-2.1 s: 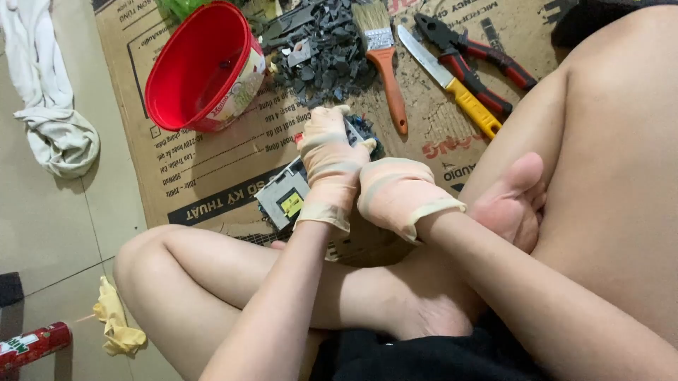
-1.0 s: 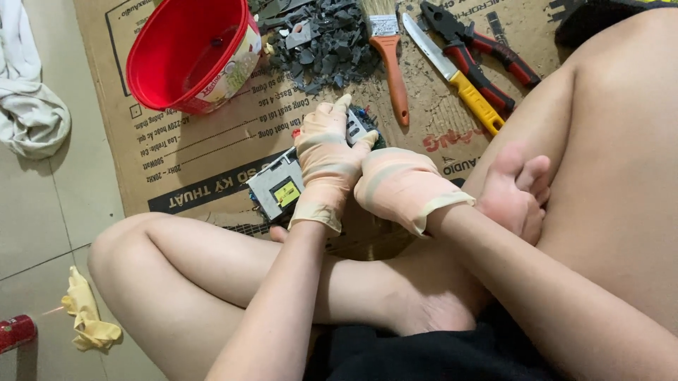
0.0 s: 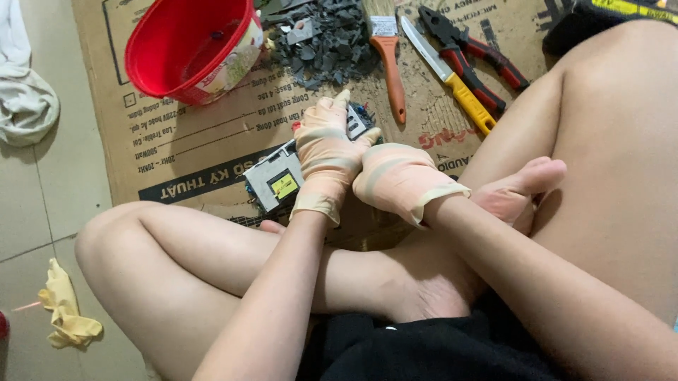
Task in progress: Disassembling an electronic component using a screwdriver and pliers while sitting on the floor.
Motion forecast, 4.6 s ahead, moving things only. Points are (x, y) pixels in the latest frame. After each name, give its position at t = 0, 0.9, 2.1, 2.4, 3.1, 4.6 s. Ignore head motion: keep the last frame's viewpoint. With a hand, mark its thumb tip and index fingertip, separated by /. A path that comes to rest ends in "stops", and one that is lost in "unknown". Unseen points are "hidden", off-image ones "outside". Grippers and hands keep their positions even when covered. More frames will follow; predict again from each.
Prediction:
amber-handled screwdriver: hidden (404, 173) (393, 175) (396, 178) (388, 182) (376, 221)
left hand: (379, 138)/(349, 91) (343, 107)/(339, 112) (345, 106)/(339, 119) (347, 105)/(340, 119) (343, 103)/(336, 120) (322, 114)/(319, 129)
right hand: (368, 177)/(380, 180) (388, 163)/(385, 181) (391, 182)/(393, 183) (393, 185)/(395, 188) (374, 171)/(377, 178) (380, 229)/(401, 249)

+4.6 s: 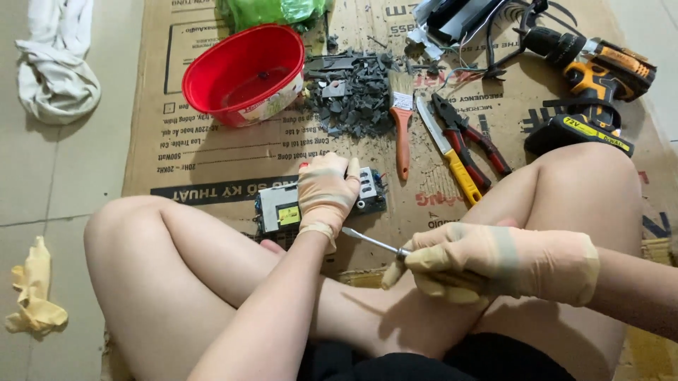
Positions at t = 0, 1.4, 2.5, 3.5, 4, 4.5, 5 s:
circuit board with metal heat sinks: (319, 200) (317, 201) (329, 200) stops
amber-handled screwdriver: (408, 254) (457, 218) (398, 232) (404, 231) (380, 226) (376, 226) (387, 224)
left hand: (354, 161)/(345, 173) (348, 162)/(339, 171) (357, 154)/(351, 168) (366, 161)/(361, 173) stops
right hand: (411, 261)/(426, 281) (457, 214)/(441, 247) (389, 228)/(401, 242) (388, 234)/(404, 239) (376, 218)/(374, 231) (369, 216)/(363, 230) (373, 227)/(385, 248)

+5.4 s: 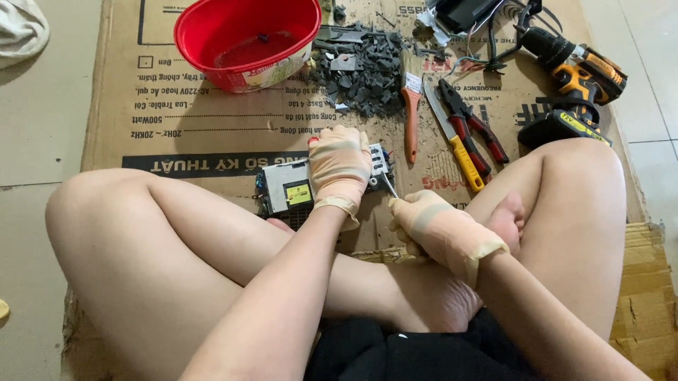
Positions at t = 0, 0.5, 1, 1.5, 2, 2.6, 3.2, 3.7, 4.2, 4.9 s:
amber-handled screwdriver: (399, 201) (393, 204) (389, 201) (393, 206) (395, 203) (385, 195) (380, 192) (382, 190) (385, 188) (372, 200)
left hand: (366, 145)/(355, 154) (367, 147)/(357, 154) (372, 146)/(362, 153) (368, 146)/(360, 152) (368, 146)/(360, 151) (369, 143)/(363, 148) (369, 144)/(364, 148) stops
right hand: (388, 207)/(395, 228) (384, 210)/(388, 231) (380, 211)/(374, 224) (384, 210)/(386, 230) (380, 207)/(394, 230) (381, 210)/(378, 219) (377, 205)/(371, 218) (377, 206)/(377, 224) (414, 207)/(428, 209) (369, 200)/(369, 200)

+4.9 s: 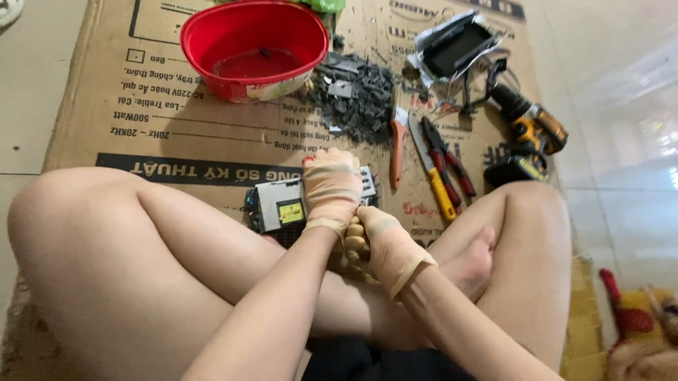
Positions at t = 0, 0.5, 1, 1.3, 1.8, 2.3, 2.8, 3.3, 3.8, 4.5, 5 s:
amber-handled screwdriver: (361, 222) (361, 225) (335, 225) (334, 223) (332, 226) (326, 226) (327, 228) (331, 228) (369, 231) (372, 215) (368, 219)
left hand: (362, 167)/(356, 167) (361, 165)/(353, 164) (369, 198)/(372, 190) (367, 200)/(371, 192) (356, 193)/(362, 198) (354, 219)/(356, 204) (366, 202)/(362, 197) (368, 202)/(364, 204) (364, 190)/(355, 167) stops
right hand: (358, 221)/(359, 221) (359, 219)/(362, 225) (347, 210)/(340, 217) (346, 211)/(331, 220) (350, 213)/(335, 219) (341, 214)/(329, 221) (345, 214)/(331, 223) (344, 213)/(333, 220) (377, 210)/(363, 214) (374, 229)/(367, 240) (363, 226)/(361, 234)

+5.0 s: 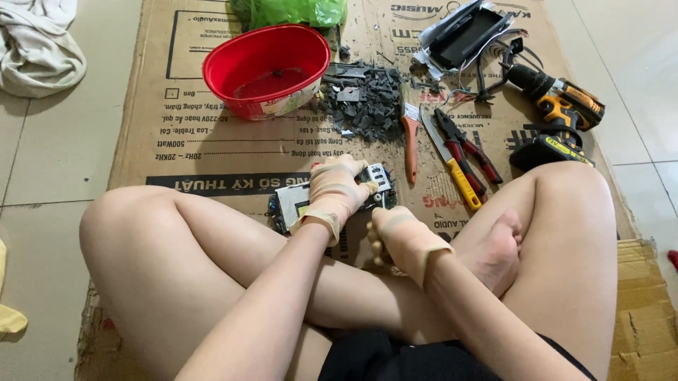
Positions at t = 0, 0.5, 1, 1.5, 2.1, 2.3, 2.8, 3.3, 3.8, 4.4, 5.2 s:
circuit board with metal heat sinks: (332, 198) (330, 198) (335, 195) (344, 197) (340, 195) (340, 195) (338, 199) (339, 197) stops
amber-handled screwdriver: (383, 214) (390, 212) (401, 203) (392, 207) (380, 212) (383, 216) (386, 224) (385, 239) (387, 221) (404, 223) (426, 227)
left hand: (375, 185)/(367, 168) (373, 186)/(364, 169) (405, 193)/(401, 184) (414, 183)/(411, 180) (407, 107)/(404, 96) (383, 113)/(362, 83) (365, 165)/(357, 155) (363, 165)/(357, 159) (402, 185)/(376, 181) (407, 201)/(380, 177) (400, 191)/(382, 143)
right hand: (377, 220)/(376, 228) (385, 246)/(390, 258) (396, 252)/(406, 256) (393, 249)/(407, 247) (394, 254)/(406, 244) (397, 247)/(395, 249) (394, 226)/(395, 234) (476, 158)/(476, 162) (440, 167)/(444, 164) (441, 163)/(437, 162) (470, 151)/(485, 148)

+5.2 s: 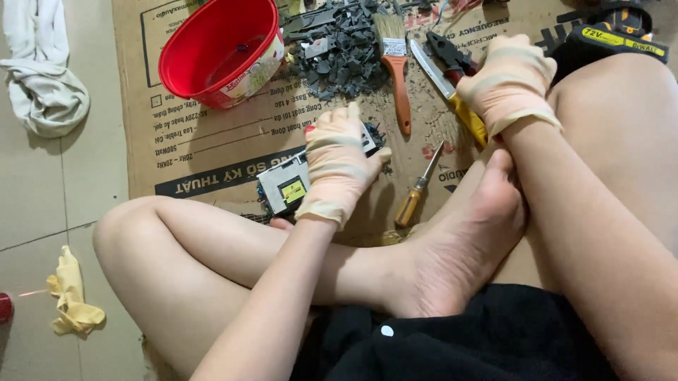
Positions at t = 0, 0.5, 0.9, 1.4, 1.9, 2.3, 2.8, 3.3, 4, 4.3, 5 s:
circuit board with metal heat sinks: (319, 169) (317, 167) (316, 169) (320, 172) (321, 173) (321, 174) (312, 175) (308, 178) (306, 177) (296, 180) (300, 182)
red and black pliers: (462, 72) (462, 72) (458, 70) (462, 74) (473, 15) (409, 144) (404, 158) (393, 149) (374, 152) (389, 151) (357, 155)
left hand: (387, 151)/(351, 102) (373, 171)/(338, 117) (373, 171)/(338, 118) (374, 172)/(340, 122) (377, 178)/(349, 130) (378, 184)/(345, 121) (359, 170)/(342, 118) (352, 169)/(339, 116) (348, 166)/(335, 115) (342, 162)/(323, 123) (332, 160)/(329, 137)
right hand: (474, 76)/(497, 66) (465, 104)/(490, 83) (464, 99)/(489, 74) (465, 83)/(477, 93) (525, 8)/(478, 30) (415, 137)/(428, 146) (447, 191)/(453, 173) (433, 181)/(457, 166) (424, 178)/(445, 159) (449, 170)/(453, 161) (424, 164)/(438, 153)

